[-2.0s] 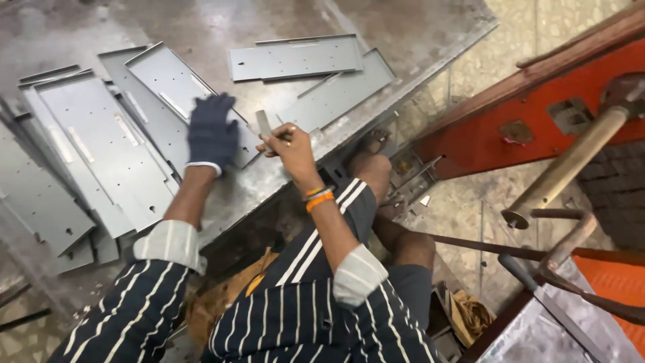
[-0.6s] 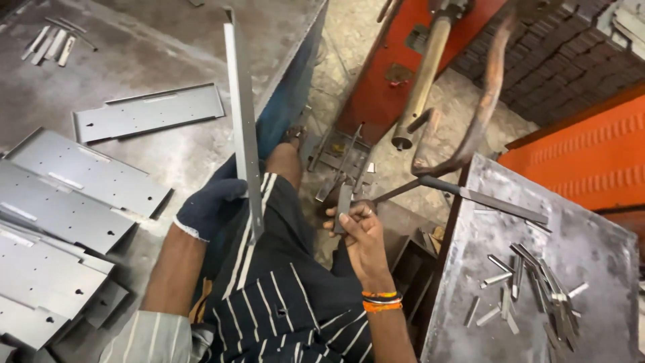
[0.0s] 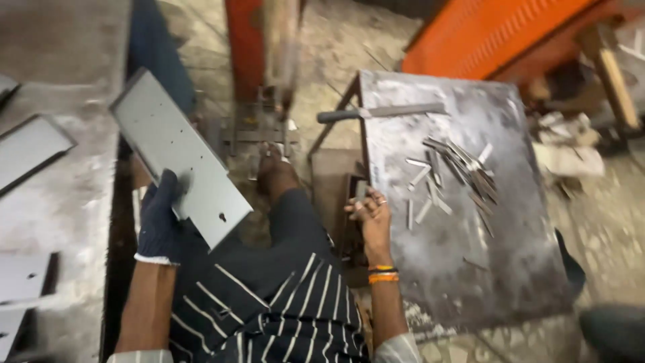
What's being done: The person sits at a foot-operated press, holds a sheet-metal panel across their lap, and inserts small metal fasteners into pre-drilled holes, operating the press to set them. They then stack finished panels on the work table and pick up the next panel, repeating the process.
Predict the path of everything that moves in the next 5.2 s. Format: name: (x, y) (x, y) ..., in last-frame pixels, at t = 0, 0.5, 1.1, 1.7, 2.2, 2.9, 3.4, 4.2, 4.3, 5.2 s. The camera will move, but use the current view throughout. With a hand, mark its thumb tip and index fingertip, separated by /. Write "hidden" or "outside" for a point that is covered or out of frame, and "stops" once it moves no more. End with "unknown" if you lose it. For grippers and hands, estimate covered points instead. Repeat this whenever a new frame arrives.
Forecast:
grey sheet-metal panel: (179, 159) (200, 175) (236, 183) (242, 187) (253, 195) (271, 181) (272, 184) (262, 140) (264, 143) (164, 214)
flat metal gauge bar: (360, 192) (408, 212) (243, 219) (256, 212) (283, 186) (307, 153) (304, 153) (301, 154) (300, 155) (170, 250)
small metal channel strip: (409, 214) (402, 206) (229, 197) (237, 205) (261, 170) (291, 135) (290, 138) (270, 91) (273, 96) (119, 198)
left hand: (167, 178)/(177, 168) (175, 174)/(185, 164) (235, 203)/(241, 202) (244, 204)/(247, 198) (240, 203)/(248, 197) (263, 168)/(263, 150) (262, 166)/(261, 157) (248, 120)/(246, 105) (246, 120)/(246, 106) (109, 219)/(93, 213)
right hand: (357, 203)/(365, 189) (405, 212)/(413, 212) (238, 218)/(245, 208) (253, 213)/(252, 197) (274, 185)/(279, 165) (298, 151)/(301, 131) (295, 153)/(296, 139) (293, 153)/(294, 117) (295, 163)/(293, 127) (181, 220)/(198, 213)

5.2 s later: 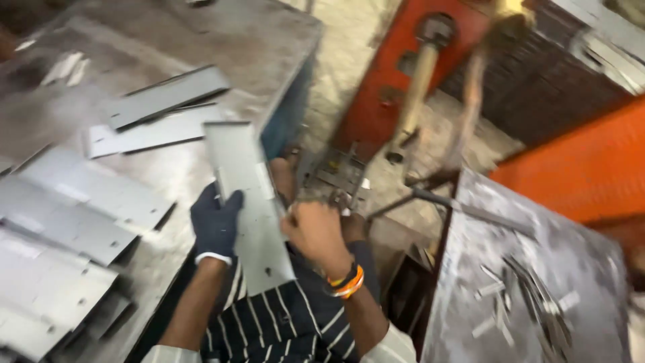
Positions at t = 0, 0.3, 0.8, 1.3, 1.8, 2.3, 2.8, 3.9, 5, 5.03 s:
grey sheet-metal panel: (248, 207) (107, 230) (89, 213) (95, 216) stops
grey sheet-metal panel: (156, 132) (156, 132) (156, 132) (188, 145) (219, 167) (232, 158) (316, 232) (328, 241) (349, 223) (347, 222)
flat metal gauge bar: (269, 236) (228, 243) (227, 243) (232, 238) (242, 236) (323, 211) (442, 285) (467, 297) (361, 235) (359, 234)
small metal channel strip: (264, 182) (107, 201) (77, 186) (81, 184) (81, 184) hidden hidden hidden hidden hidden
small metal channel strip: hidden hidden hidden hidden hidden hidden hidden (475, 298) (353, 223) (352, 222)
left hand: (240, 193)/(229, 183) (77, 223)/(79, 228) (154, 191)/(132, 174) (223, 181)/(201, 155) (237, 166)/(233, 166) (233, 143)/(247, 126) (314, 215)/(321, 215) (322, 219)/(327, 218) (343, 231)/(346, 224) (342, 231)/(345, 224)
right hand: (286, 218)/(298, 219) (231, 253)/(248, 255) (231, 249)/(243, 258) (235, 242)/(246, 257) (244, 239)/(253, 255) (323, 223)/(322, 216) (432, 288)/(434, 285) (474, 294)/(478, 307) (364, 229)/(365, 225) (361, 232)/(364, 226)

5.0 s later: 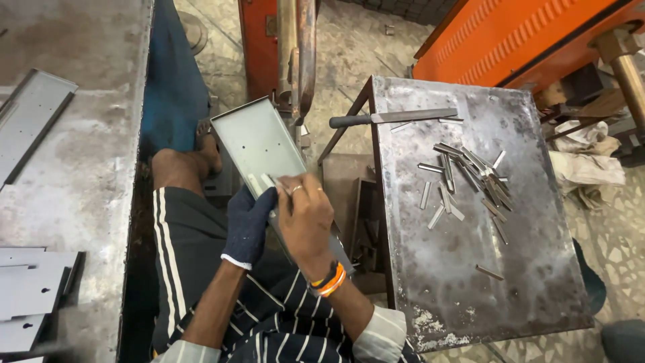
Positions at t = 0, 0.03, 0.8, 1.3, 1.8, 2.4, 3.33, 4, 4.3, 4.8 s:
grey sheet-metal panel: (274, 182) (272, 181) (272, 195) (281, 187) (286, 186) (284, 151) (288, 143) (143, 237) (35, 319) (24, 293)
flat metal gauge bar: (282, 192) (279, 191) (309, 193) (327, 183) (328, 168) (324, 158) (323, 165) (174, 257) (129, 267) (134, 226)
small metal channel strip: (268, 183) (266, 182) (294, 169) (312, 155) (317, 147) (311, 129) (313, 120) (76, 258) outside outside
left hand: (271, 193)/(274, 183) (270, 193)/(272, 184) (261, 190)/(264, 180) (284, 193)/(277, 165) (284, 174)/(281, 152) (277, 136)/(272, 115) (274, 147)/(270, 125) (99, 252)/(86, 250) outside (69, 192)/(36, 172)
right hand: (282, 185)/(282, 180) (281, 188)/(281, 180) (302, 189)/(305, 169) (318, 179)/(324, 154) (318, 163)/(322, 156) (314, 156)/(320, 124) (319, 177)/(324, 167) (167, 251)/(187, 249) (138, 272)/(147, 276) (139, 227)/(138, 232)

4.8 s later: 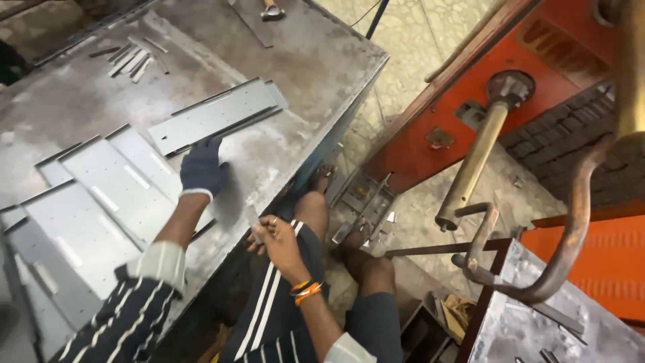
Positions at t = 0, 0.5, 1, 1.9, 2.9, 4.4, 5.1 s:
grey sheet-metal panel: (212, 117) (241, 140) (251, 157) (363, 263) (393, 286) (384, 291) (391, 301)
grey sheet-metal panel: (276, 97) (278, 103) (272, 110) (278, 162) stops
flat metal gauge bar: (254, 222) (251, 219) (257, 220) (437, 298) (414, 308) (397, 297) (424, 305)
small metal channel strip: hidden hidden hidden hidden (404, 280) (394, 279) (423, 285)
left hand: (226, 164)/(219, 139) (259, 176)/(256, 160) (263, 175)/(221, 136) (362, 242)/(363, 234) (383, 280)/(385, 274) (378, 281)/(376, 275) (388, 284)/(386, 275)
right hand: (257, 226)/(252, 228) (255, 224)/(250, 225) (260, 226)/(255, 226) (432, 300)/(437, 296) (412, 300)/(412, 294) (393, 299)/(401, 290) (419, 305)/(432, 289)

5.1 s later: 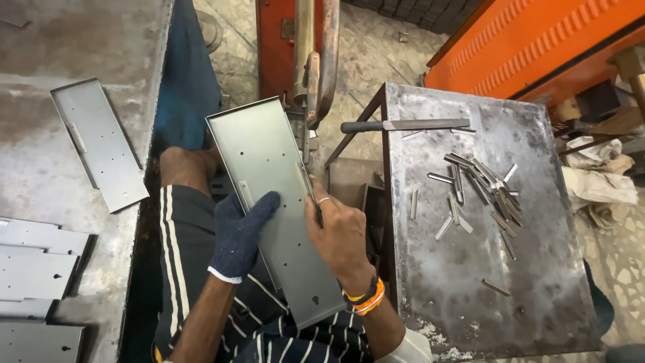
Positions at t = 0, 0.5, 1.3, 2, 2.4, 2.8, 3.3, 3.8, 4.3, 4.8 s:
grey sheet-metal panel: (276, 212) (291, 187) (294, 180) (284, 139) (288, 162) (256, 176) (91, 280) outside outside outside
grey sheet-metal panel: (100, 145) (100, 145) (100, 145) (100, 145) (100, 145) (100, 145) (100, 145) (100, 145) (103, 161) (101, 175)
flat metal gauge bar: (311, 196) (329, 168) (330, 164) (322, 158) (273, 184) (224, 209) (165, 240) (151, 241) (167, 227) (177, 216)
small metal channel strip: (301, 178) (325, 142) (325, 139) (317, 102) (321, 147) (287, 139) (80, 237) outside outside outside
left hand: (273, 198)/(274, 192) (284, 189)/(283, 169) (288, 173)/(282, 148) (275, 125)/(276, 113) (277, 154)/(275, 132) (242, 172)/(238, 146) (82, 280)/(73, 282) outside (160, 207)/(149, 210) (166, 223)/(159, 219)
right hand: (307, 198)/(312, 177) (321, 174)/(330, 151) (322, 162)/(331, 171) (317, 156)/(325, 132) (318, 185)/(326, 157) (278, 163)/(298, 167) (175, 247)/(187, 244) (165, 244)/(161, 243) (171, 234)/(172, 228) (178, 226)/(178, 220)

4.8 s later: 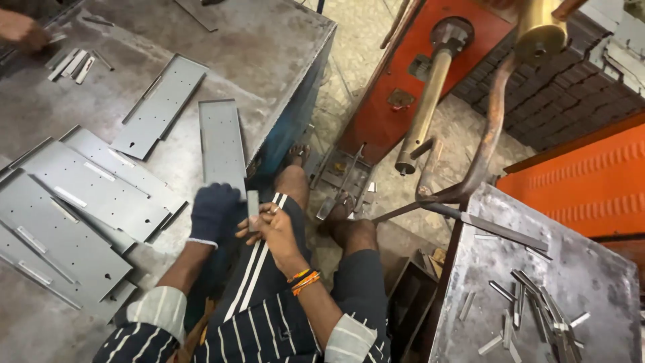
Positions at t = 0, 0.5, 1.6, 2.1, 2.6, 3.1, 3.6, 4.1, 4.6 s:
grey sheet-metal panel: (223, 153) (245, 184) (344, 244) (353, 243) (349, 238) (358, 247) (384, 236) (402, 231) (404, 233)
flat metal gauge bar: (253, 209) (273, 191) (452, 306) (415, 256) (368, 232) (388, 248) (407, 236) (424, 221) (422, 225)
small metal channel strip: (466, 307) (466, 307) (466, 307) (410, 238) (366, 231) (394, 236) (417, 221) (441, 207) (442, 210)
left hand: (238, 211)/(235, 204) (247, 220)/(245, 215) (323, 210)/(327, 217) (327, 221)/(330, 219) (337, 233)/(338, 231) (343, 235)/(344, 235) (366, 222)/(369, 218) (384, 225)/(384, 208) (385, 224)/(383, 209)
right hand: (251, 218)/(252, 213) (278, 176)/(276, 196) (448, 297)/(451, 300) (405, 250)/(413, 254) (371, 235)/(374, 232) (384, 240)/(409, 237) (401, 234)/(414, 222) (421, 219)/(428, 208) (418, 218)/(423, 215)

